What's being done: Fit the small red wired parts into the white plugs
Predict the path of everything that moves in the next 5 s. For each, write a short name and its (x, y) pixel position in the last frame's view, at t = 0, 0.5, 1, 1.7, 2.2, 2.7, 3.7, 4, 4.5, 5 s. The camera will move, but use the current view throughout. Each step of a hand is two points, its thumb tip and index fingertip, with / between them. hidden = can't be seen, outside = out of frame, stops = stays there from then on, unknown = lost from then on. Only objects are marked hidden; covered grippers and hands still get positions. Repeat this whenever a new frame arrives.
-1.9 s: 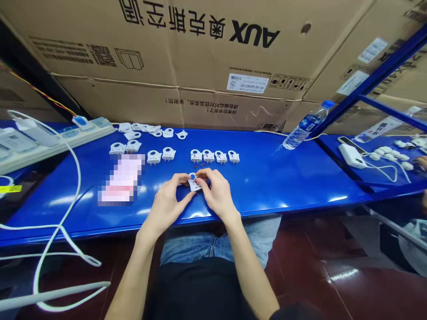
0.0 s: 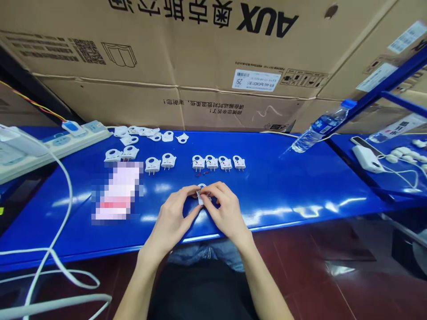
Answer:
white plug with ring top: (201, 195) (202, 196) (203, 196) (203, 192) (185, 159) (182, 161) stops
white plug with ring top: (168, 160) (168, 160) (168, 160) (168, 160) (168, 160) (167, 176) (196, 185) (199, 187) stops
small red wired part: hidden (203, 194) (205, 195) (202, 191) hidden hidden (182, 159) stops
small red wired part: hidden hidden hidden hidden hidden hidden (206, 177) (207, 177) (201, 180) (199, 183)
left hand: (201, 204)/(200, 188) (202, 204)/(201, 190) (202, 203)/(201, 190) (200, 200)/(201, 188) (174, 178)/(164, 156) (166, 182)/(168, 172) (195, 191)/(195, 187) (196, 193)/(196, 190) (199, 195)/(199, 191) (200, 195)/(196, 193)
right hand: (204, 195)/(198, 196) (206, 197)/(202, 196) (206, 199)/(202, 191) (211, 199)/(205, 197) (191, 164)/(190, 161) (194, 166)/(190, 162) (209, 179)/(208, 178) (209, 178)/(208, 180) (204, 181)/(200, 182) (202, 183)/(196, 185)

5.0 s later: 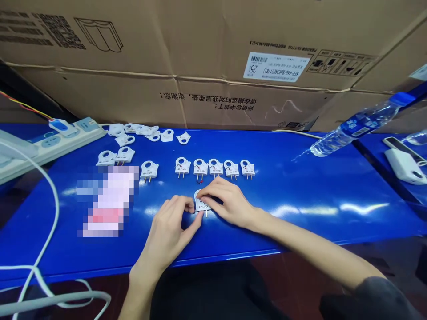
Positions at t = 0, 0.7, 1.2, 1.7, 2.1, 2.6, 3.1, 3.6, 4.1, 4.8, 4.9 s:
white plug with ring top: (202, 202) (203, 202) (204, 202) (170, 195) (165, 179) (165, 167) stops
white plug with ring top: (149, 170) (149, 170) (149, 170) (149, 170) (149, 170) (149, 170) (147, 171) (195, 203) (210, 203) stops
small red wired part: (199, 198) (200, 197) (203, 200) (169, 196) (164, 179) (164, 168) stops
small red wired part: hidden hidden hidden (199, 181) (203, 190) (203, 194) (201, 196) (204, 193) (207, 197) stops
left hand: (200, 212)/(196, 210) (199, 211)/(198, 209) (199, 212)/(205, 204) (172, 206)/(171, 202) (164, 186)/(164, 184) (162, 172)/(163, 169) (149, 182)/(148, 174) (189, 215)/(194, 209) (206, 210)/(206, 208) stops
right hand: (203, 197)/(196, 199) (203, 197)/(197, 196) (209, 193)/(200, 190) (210, 194)/(200, 181) (208, 197)/(206, 192) (206, 197)/(204, 196) (206, 197)/(201, 197) (208, 193)/(203, 195) (210, 196)/(206, 198) stops

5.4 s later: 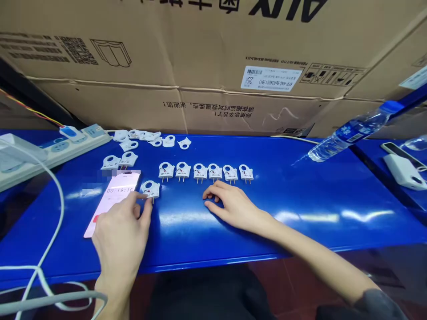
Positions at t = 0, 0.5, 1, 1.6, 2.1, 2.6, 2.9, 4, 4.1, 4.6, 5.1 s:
white plug with ring top: (150, 188) (149, 172) stops
small red wired part: (149, 189) (148, 173) stops
left hand: (149, 199)/(146, 202) (147, 176)/(142, 176) (194, 217)/(193, 195) (197, 220)/(193, 195) (145, 218)/(155, 188) (185, 218)/(179, 189) (191, 223)/(188, 198) (189, 218)/(186, 198) (182, 213)/(181, 197) (169, 201)/(160, 189) (169, 200)/(161, 188)
right hand: (207, 202)/(204, 200) (207, 203)/(203, 200) (215, 215)/(212, 198) (212, 218)/(210, 193) (258, 211)/(235, 182) (208, 220)/(215, 189) (205, 221)/(207, 197) (202, 220)/(205, 194) stops

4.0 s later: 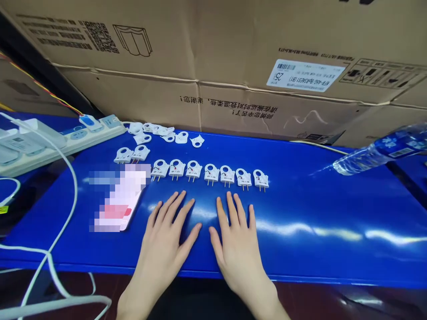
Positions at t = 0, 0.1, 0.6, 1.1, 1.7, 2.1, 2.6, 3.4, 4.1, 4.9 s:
small red wired part: hidden hidden hidden hidden (261, 178) (259, 177) (245, 186) (228, 201) stops
small red wired part: hidden hidden hidden hidden (242, 178) (242, 178) (242, 178) (240, 175) (217, 201) (217, 201)
small red wired part: hidden hidden hidden hidden hidden (226, 174) (226, 174) (226, 174) (223, 172) (219, 187)
left hand: (197, 222)/(196, 200) (191, 216)/(191, 198) (179, 201)/(171, 187) (179, 200)/(171, 186) (194, 212)/(198, 200) stops
right hand: (211, 226)/(216, 198) (211, 225)/(215, 197) (210, 226)/(215, 197) (210, 226)/(213, 198) (263, 182)/(255, 178) (262, 175)/(259, 177) (250, 181)/(246, 185) (244, 173)/(240, 175) (228, 170)/(223, 171) (219, 185)/(218, 188)

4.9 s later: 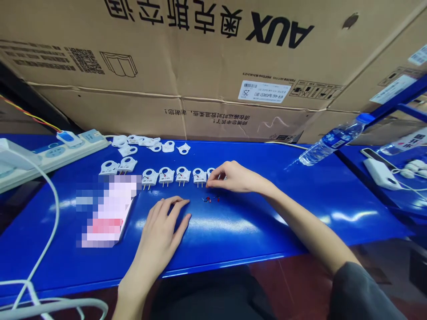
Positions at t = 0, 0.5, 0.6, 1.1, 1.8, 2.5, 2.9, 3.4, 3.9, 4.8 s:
small red wired part: (207, 188) (208, 199) stops
small red wired part: (198, 176) (197, 175) (197, 176) (199, 186) (203, 199) stops
small red wired part: (181, 175) (181, 175) (181, 175) (181, 175) (179, 174) (182, 172) (198, 206) stops
small red wired part: (165, 176) (165, 176) (165, 176) (165, 176) (165, 176) (165, 176) (165, 176) (162, 173) (178, 182) hidden
right hand: (208, 184)/(207, 188) (199, 173)/(196, 174) (199, 173)/(197, 175) (201, 182)/(201, 186) (181, 170)/(178, 173) (187, 172)/(186, 176) (186, 171)/(180, 173) (165, 170)/(163, 173) (181, 181)/(179, 184) (146, 173)/(143, 177)

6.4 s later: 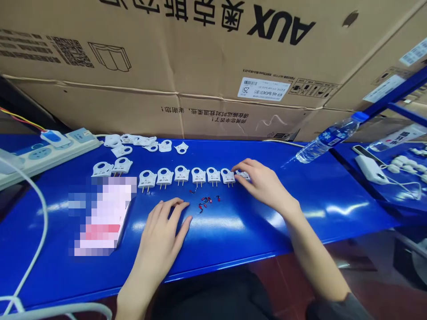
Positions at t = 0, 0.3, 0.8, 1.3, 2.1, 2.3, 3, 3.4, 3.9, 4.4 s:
white plug with ring top: (243, 175) (244, 184) (208, 216) (214, 214) (218, 207) stops
small red wired part: (219, 198) (219, 198) (219, 198) (220, 201) (225, 207) (224, 208) (221, 206) (219, 208) stops
left hand: (189, 217)/(189, 205) (188, 216)/(189, 204) (198, 227)/(199, 216) (210, 227)/(216, 219) (214, 222)/(215, 214) (214, 222)/(216, 216) (213, 219)/(221, 211) (214, 219)/(222, 209) (215, 221)/(224, 211) (214, 220)/(215, 211)
right hand: (237, 174)/(232, 173) (250, 194)/(244, 188) (214, 231)/(206, 221) (226, 205)/(219, 202) (229, 208)/(222, 208) (231, 205)/(224, 207) (227, 207)/(218, 206) (223, 210)/(220, 201) (226, 209)/(228, 203) (224, 210)/(226, 198)

